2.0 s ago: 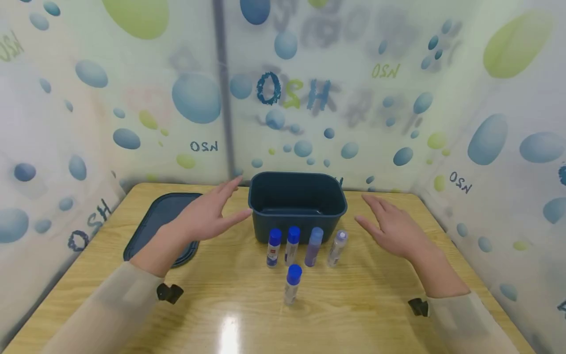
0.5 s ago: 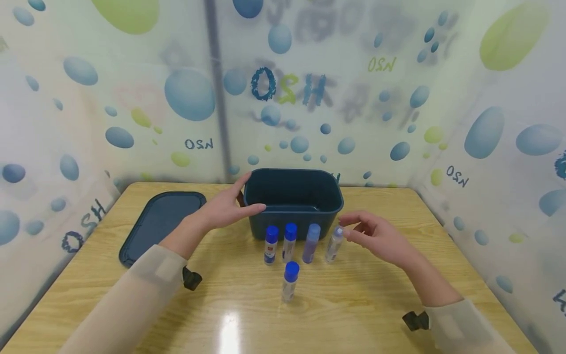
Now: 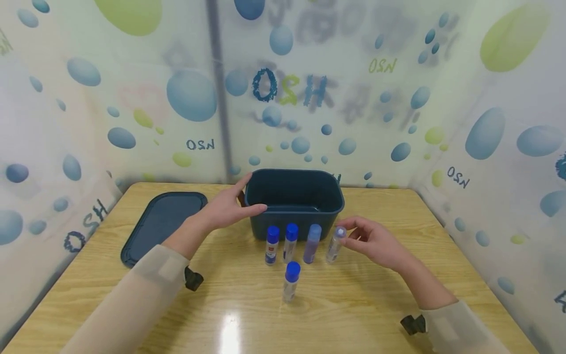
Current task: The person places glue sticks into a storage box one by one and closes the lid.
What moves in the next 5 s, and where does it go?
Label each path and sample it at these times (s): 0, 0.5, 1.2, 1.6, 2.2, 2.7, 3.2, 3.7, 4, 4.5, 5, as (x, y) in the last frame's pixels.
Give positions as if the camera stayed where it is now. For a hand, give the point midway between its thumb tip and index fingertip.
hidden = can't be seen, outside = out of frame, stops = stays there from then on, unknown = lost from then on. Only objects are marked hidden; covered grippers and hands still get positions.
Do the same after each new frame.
white glue stick with clear cap: (336, 244) (335, 245) (345, 237) (350, 226) (350, 198) (332, 183) (313, 181) (296, 184) (288, 186) (282, 189) (280, 195)
right hand: (335, 236) (333, 237) (344, 230) (350, 217) (350, 184) (333, 168) (312, 166) (293, 171) (284, 171) (278, 176) (276, 186)

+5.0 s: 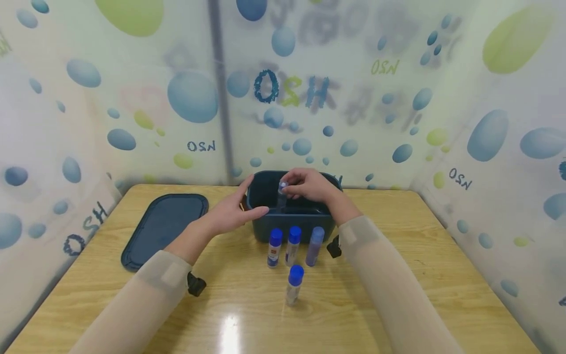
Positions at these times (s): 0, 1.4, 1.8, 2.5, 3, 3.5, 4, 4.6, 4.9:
right hand: (278, 187) (273, 187) (273, 187) (278, 173) (295, 176) (316, 201) (322, 226) (315, 235) (312, 235)

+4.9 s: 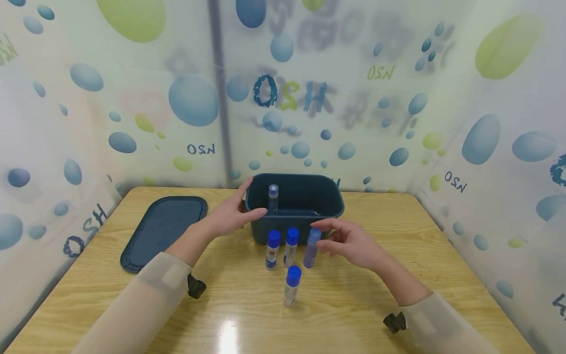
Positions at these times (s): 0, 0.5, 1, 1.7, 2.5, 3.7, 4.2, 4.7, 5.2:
purple glue stick with light blue cap: (312, 248) (312, 250) (316, 250) (322, 242) (325, 216) (313, 185) (298, 190) (292, 191) (291, 194)
right hand: (310, 237) (310, 240) (314, 239) (320, 229) (325, 200) (312, 168) (294, 174) (288, 175) (286, 184)

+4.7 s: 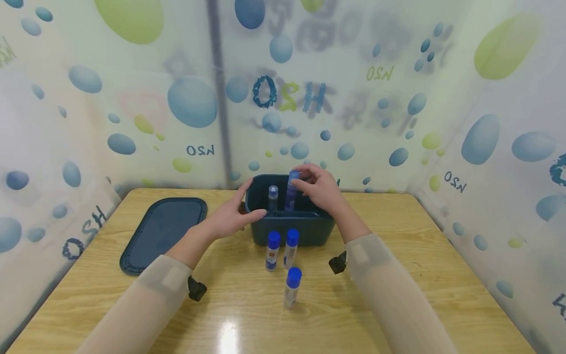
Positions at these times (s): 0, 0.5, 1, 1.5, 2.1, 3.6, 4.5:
right hand: (287, 176) (285, 185) (284, 191) (283, 189) (282, 188) (304, 177) (304, 232)

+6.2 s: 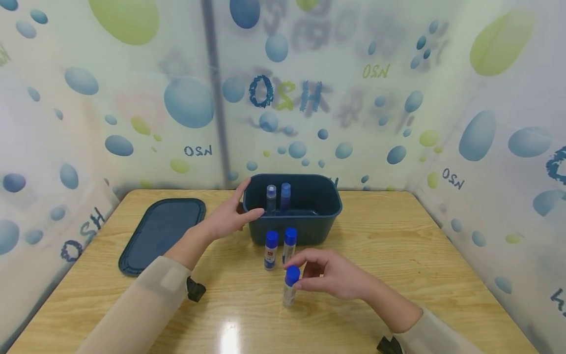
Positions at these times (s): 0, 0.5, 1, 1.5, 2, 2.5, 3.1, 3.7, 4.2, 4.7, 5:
white glue stick with dark blue cap: (291, 286) (298, 285) (308, 274) (322, 235) (331, 194) (321, 184) (305, 189) (302, 194) stops
right hand: (286, 277) (292, 274) (305, 261) (321, 221) (331, 178) (319, 169) (301, 175) (297, 182) (296, 186) stops

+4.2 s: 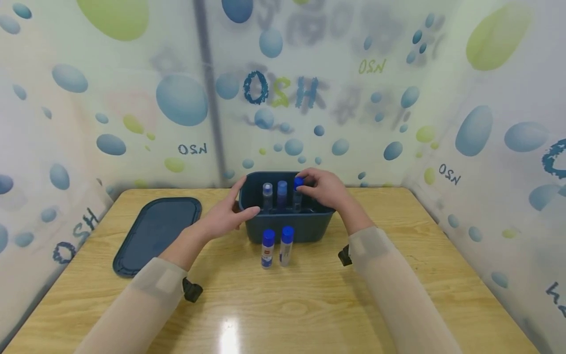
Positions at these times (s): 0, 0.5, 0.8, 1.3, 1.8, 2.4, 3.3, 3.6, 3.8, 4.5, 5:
right hand: (292, 183) (292, 186) (292, 187) (292, 186) (292, 184) (293, 181) (300, 177) (301, 190) (302, 200) (297, 229) (285, 235)

